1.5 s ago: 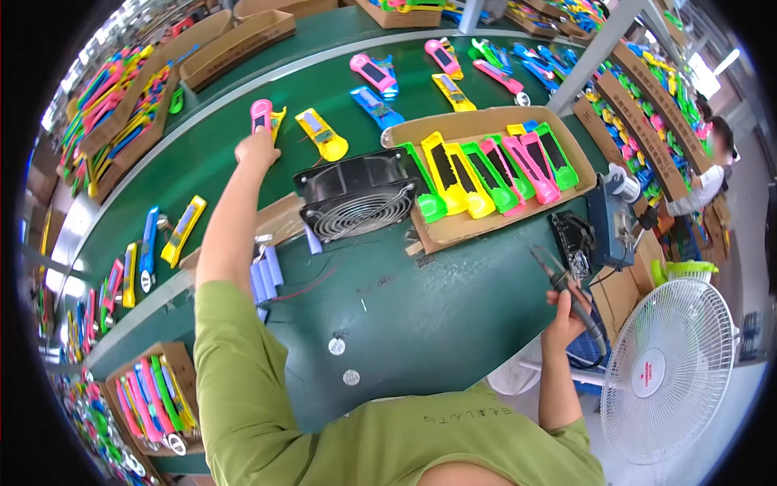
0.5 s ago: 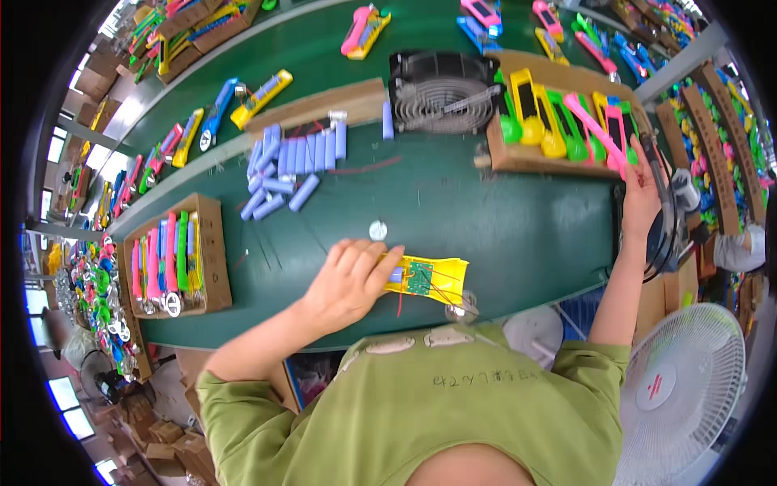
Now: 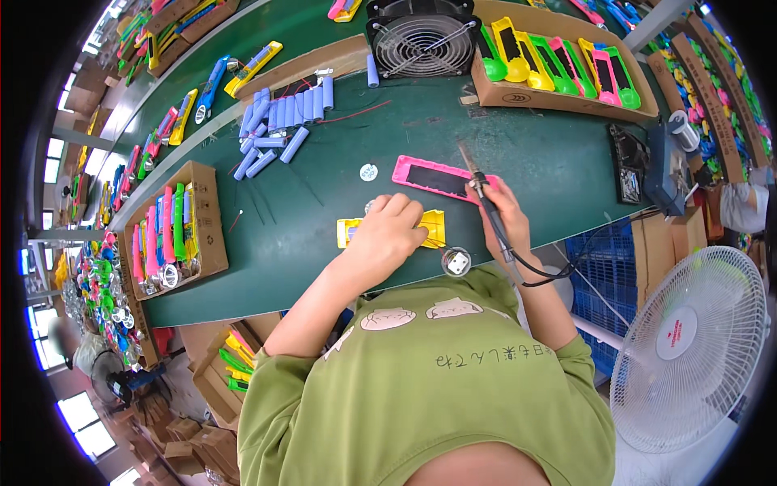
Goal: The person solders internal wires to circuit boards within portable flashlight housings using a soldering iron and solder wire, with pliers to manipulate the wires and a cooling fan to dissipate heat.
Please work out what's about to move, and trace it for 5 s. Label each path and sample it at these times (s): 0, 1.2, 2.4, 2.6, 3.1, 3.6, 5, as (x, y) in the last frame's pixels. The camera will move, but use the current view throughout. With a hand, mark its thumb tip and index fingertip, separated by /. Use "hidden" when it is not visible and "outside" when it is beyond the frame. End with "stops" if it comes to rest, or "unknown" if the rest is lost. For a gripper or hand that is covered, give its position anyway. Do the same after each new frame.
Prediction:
soldering iron: (488, 207) (474, 205) (501, 218) (501, 215) (501, 212) (492, 220) (456, 237)
yellow flashlight housing with circuit board: (391, 231) (401, 243) (401, 243) (401, 243) (392, 241) stops
pink flashlight cover: (444, 181) (429, 213) (434, 213) (435, 214) (432, 213) (407, 214) (407, 212)
left hand: (409, 243)/(421, 233) (379, 207)/(385, 207) (379, 209)/(384, 208) (377, 210)/(382, 209) (417, 255)/(429, 240) (414, 216)/(416, 214) (414, 215)/(416, 214)
right hand: (483, 205)/(486, 186) (464, 204)/(463, 199) (476, 237)/(497, 201) (477, 235)/(496, 200) (476, 233)/(495, 197) (474, 231)/(483, 205) (432, 266)/(454, 212)

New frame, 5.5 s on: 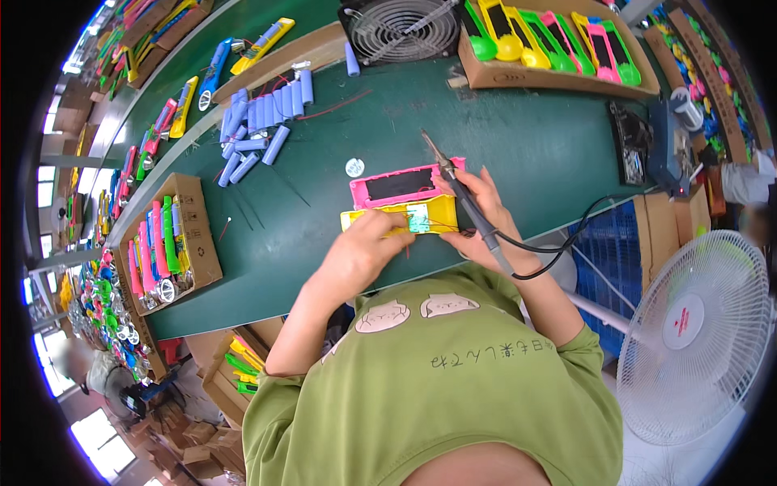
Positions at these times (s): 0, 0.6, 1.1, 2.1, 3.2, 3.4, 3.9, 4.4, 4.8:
soldering iron: (469, 204) (508, 245) (509, 246) (513, 250) (511, 251) (510, 249) (510, 247) (543, 239) (568, 225)
left hand: (397, 251)/(410, 238) (412, 229)/(408, 224) (407, 227)/(405, 225) (405, 226)/(406, 221) (409, 237)/(416, 226) (408, 238)/(416, 227) (409, 238)/(417, 227) (369, 186)/(370, 169) (367, 229)/(353, 212)
right hand: (445, 233)/(448, 179) (487, 249)/(492, 236) (486, 244)/(494, 231) (491, 249)/(497, 234) (488, 248)/(496, 237) (487, 247)/(493, 235) (488, 246)/(493, 234) (525, 234)/(536, 219) (558, 217)/(569, 201)

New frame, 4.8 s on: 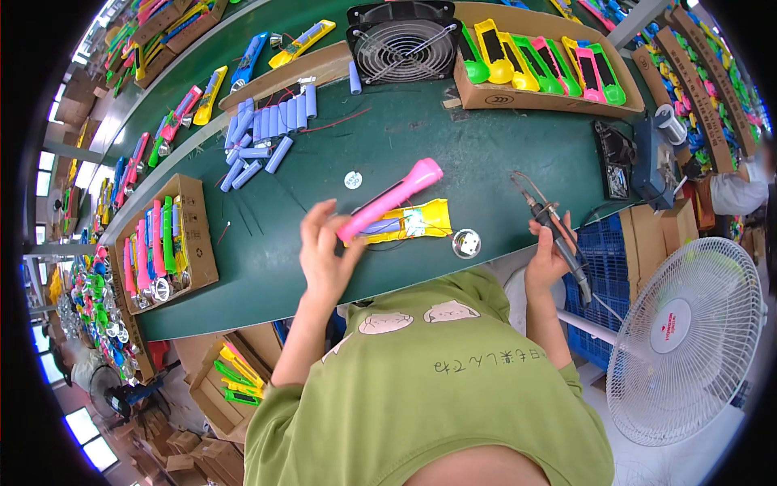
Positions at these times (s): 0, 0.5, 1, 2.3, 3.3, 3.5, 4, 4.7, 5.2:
soldering iron: (555, 236) (571, 220) (578, 225) (588, 150) (484, 227) (486, 235) (479, 221) (473, 212) (473, 214)
yellow flashlight housing with circuit board: (398, 224) (350, 97) (260, 32) (267, 33) stops
pink flashlight cover: (391, 199) (336, 73) (246, 33) stops
blue flashlight housing with circuit board: (249, 60) (249, 60) (249, 60) (382, 244) (386, 244) (394, 249) stops
yellow flashlight cover: (493, 51) (493, 51) (493, 51) (513, 107) (441, 190) (431, 214) (425, 220) stops
left hand: (361, 236)/(348, 219) (310, 131)/(274, 107) (256, 45)/(233, 47) (353, 242)/(341, 236) (401, 251)/(416, 238) (381, 226)/(384, 216) (378, 222)/(383, 219) stops
right hand: (544, 228)/(555, 213) (561, 212)/(571, 202) (571, 214)/(583, 207) (573, 126)/(572, 109) (477, 224)/(480, 207) (475, 234)/(477, 213) (470, 222)/(472, 212) (459, 212)/(459, 207) (459, 215)/(458, 209)

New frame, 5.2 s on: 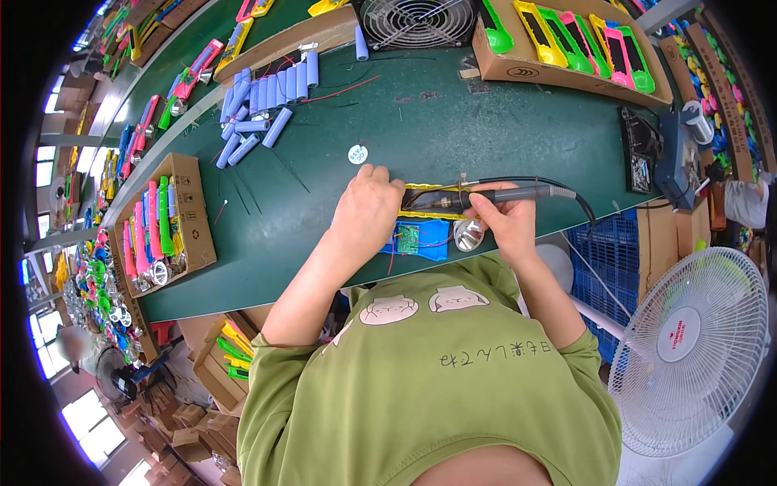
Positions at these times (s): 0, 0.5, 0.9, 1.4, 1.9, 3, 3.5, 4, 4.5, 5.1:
soldering iron: (488, 197) (515, 217) (516, 205) (519, 204) (507, 206) (523, 207) (458, 225) (482, 193) (515, 243) (511, 242)
blue flashlight housing with circuit board: (403, 238) (403, 238) (403, 238) (391, 237) (390, 234) (390, 234) (390, 234) (408, 209) (407, 201) (405, 203)
yellow flashlight cover: (437, 202) (442, 202) (443, 202) (442, 200) (405, 199) (405, 198) (407, 195) (419, 170) (416, 164) (416, 164)
left hand: (383, 199)/(392, 195) (383, 199)/(391, 195) (384, 198)/(388, 197) (417, 241)/(433, 227) (414, 203)/(416, 201) (415, 200)/(413, 201) (413, 205)/(412, 200) (416, 231)/(423, 221) (411, 219)/(408, 214) (410, 219)/(408, 215)
right hand: (473, 197)/(472, 190) (499, 218)/(509, 195) (490, 226)/(509, 188) (489, 221)/(507, 183) (480, 210)/(488, 181) (503, 210)/(506, 198) (438, 255)/(447, 200) (457, 228)/(470, 170) (498, 248)/(505, 235) (489, 240)/(497, 228)

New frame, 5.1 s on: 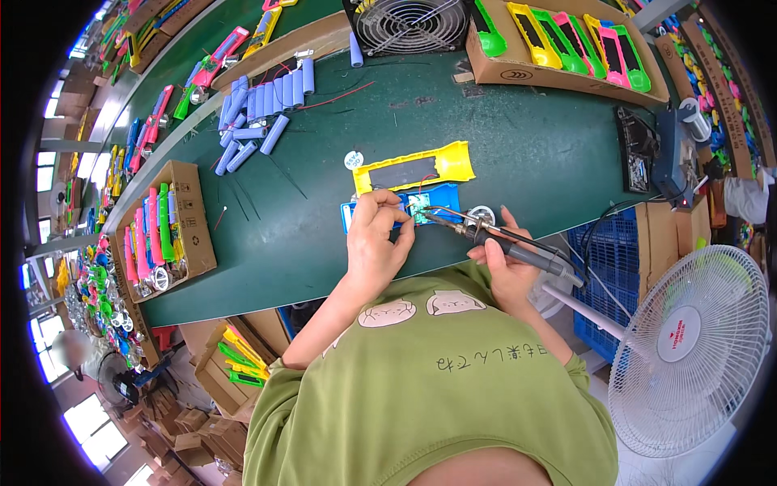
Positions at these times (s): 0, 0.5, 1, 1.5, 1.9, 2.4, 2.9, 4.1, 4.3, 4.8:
soldering iron: (507, 245) (520, 245) (515, 254) (515, 254) (517, 258) (516, 256) (514, 257) (585, 223) (587, 206) (592, 193)
blue flashlight housing with circuit board: (402, 208) (403, 208) (401, 207) (401, 206) (400, 209) (400, 208) (399, 207) (405, 210) (413, 215) outside
yellow flashlight cover: (412, 169) (412, 169) (412, 169) (412, 169) (412, 169) (412, 169) (412, 169) (404, 172) (407, 191) outside
left hand: (407, 223)/(404, 219) (404, 221)/(402, 218) (405, 220)/(403, 216) (344, 248)/(347, 233) (401, 234)/(411, 217) (405, 238)/(413, 220) (405, 240)/(414, 223) (354, 192)/(352, 175) (385, 232)/(366, 216) (255, 11)/(227, 9)
right hand: (485, 244)/(492, 232) (503, 240)/(506, 225) (495, 249)/(502, 237) (490, 251)/(497, 237) (490, 251)/(496, 241) (488, 250)/(494, 243) (481, 251)/(489, 243) (579, 215)/(584, 206) (582, 202)/(589, 194) (587, 187)/(594, 180)

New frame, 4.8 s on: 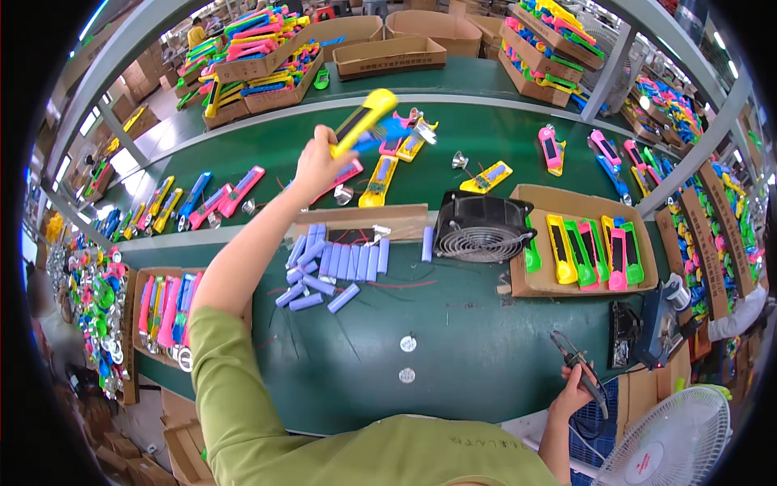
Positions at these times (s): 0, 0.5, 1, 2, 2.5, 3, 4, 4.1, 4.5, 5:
soldering iron: (580, 371) (582, 372) (586, 389) (637, 259) (536, 368) (503, 384) (487, 385) (487, 386) (520, 400) (507, 397)
blue flashlight housing with circuit board: (379, 134) (353, 131) (353, 131) (353, 131) (353, 131) (353, 131) hidden hidden hidden hidden
yellow flashlight cover: (362, 123) (338, 126) (338, 126) (338, 126) (338, 126) (338, 126) hidden hidden hidden hidden
pink flashlight housing with circuit board: (338, 177) (338, 177) (363, 155) (430, 405) (440, 405) (440, 418) stops
green flashlight cover: (578, 253) (578, 253) (578, 253) (595, 238) (488, 351) (466, 361) (445, 383) stops
pink flashlight cover: (590, 252) (590, 252) (590, 252) (604, 243) (512, 334) stops
left hand: (352, 160)/(329, 144) (352, 158)/(336, 152) (348, 168)/(353, 138) (427, 409)/(437, 401) (436, 396)/(438, 392) (409, 371)/(414, 366) (410, 373)/(410, 373) (410, 372)/(410, 372) (410, 373)/(410, 373) (411, 378)/(412, 376)
right hand: (577, 367)/(584, 360) (580, 367)/(583, 363) (582, 379)/(592, 370) (613, 274)/(614, 247) (521, 368)/(534, 355) (496, 390)/(499, 377) (474, 385)/(474, 378) (474, 385)/(475, 378) (503, 397)/(509, 384) (485, 406)/(503, 383)

